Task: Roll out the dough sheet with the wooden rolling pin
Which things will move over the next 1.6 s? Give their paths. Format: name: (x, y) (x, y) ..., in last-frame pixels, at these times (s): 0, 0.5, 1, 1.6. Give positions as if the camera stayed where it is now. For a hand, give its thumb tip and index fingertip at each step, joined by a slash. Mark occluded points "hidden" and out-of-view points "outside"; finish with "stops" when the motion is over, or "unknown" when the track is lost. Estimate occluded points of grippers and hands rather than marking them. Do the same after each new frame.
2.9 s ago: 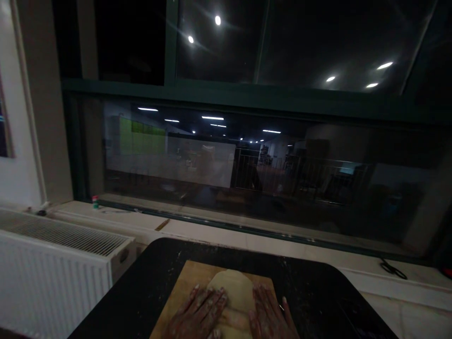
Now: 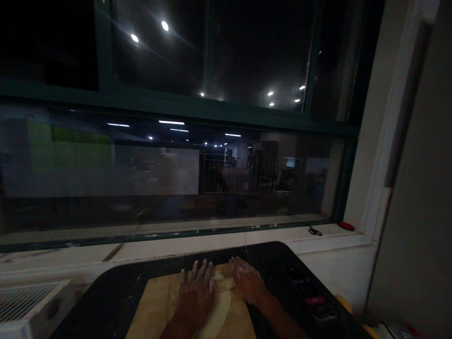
wooden rolling pin: (219, 284) (216, 300) (208, 296) (206, 306)
left hand: (206, 286)/(213, 271) (190, 313)/(197, 293) (170, 308)/(174, 295) (166, 306)/(174, 304)
right hand: (235, 272)/(229, 264) (241, 284)/(237, 281) (238, 283)/(236, 280) (236, 292)/(236, 292)

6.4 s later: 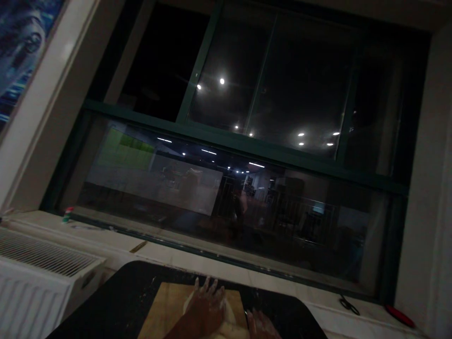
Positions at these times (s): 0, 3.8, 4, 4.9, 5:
wooden rolling pin: (227, 330) (195, 319) (195, 322) (200, 317) (197, 322)
left hand: (222, 310)/(227, 293) (196, 283)/(202, 279) (205, 277)/(208, 274) (190, 280)/(195, 280) (185, 278)/(188, 284)

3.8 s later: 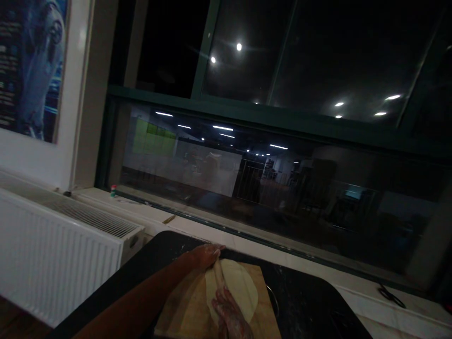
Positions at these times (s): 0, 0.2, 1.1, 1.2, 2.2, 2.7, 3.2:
wooden rolling pin: (220, 282) (221, 285) (225, 282) (223, 286) (244, 297) (246, 274) (246, 280)
left hand: (220, 254)/(225, 251) (228, 250)/(230, 248) (214, 251)/(219, 251) (210, 248)/(213, 254) (230, 253)/(238, 256) (231, 256)/(233, 258) (228, 266)/(236, 263)

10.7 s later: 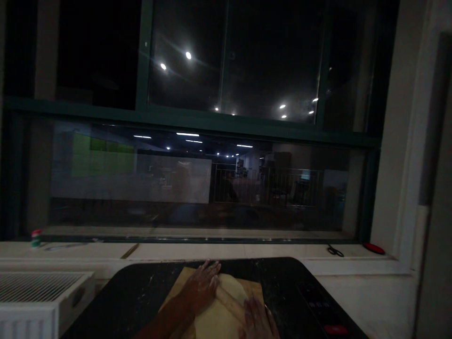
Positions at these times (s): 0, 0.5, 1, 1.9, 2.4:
wooden rolling pin: (230, 303) (234, 285) (235, 283) (234, 325) (233, 290)

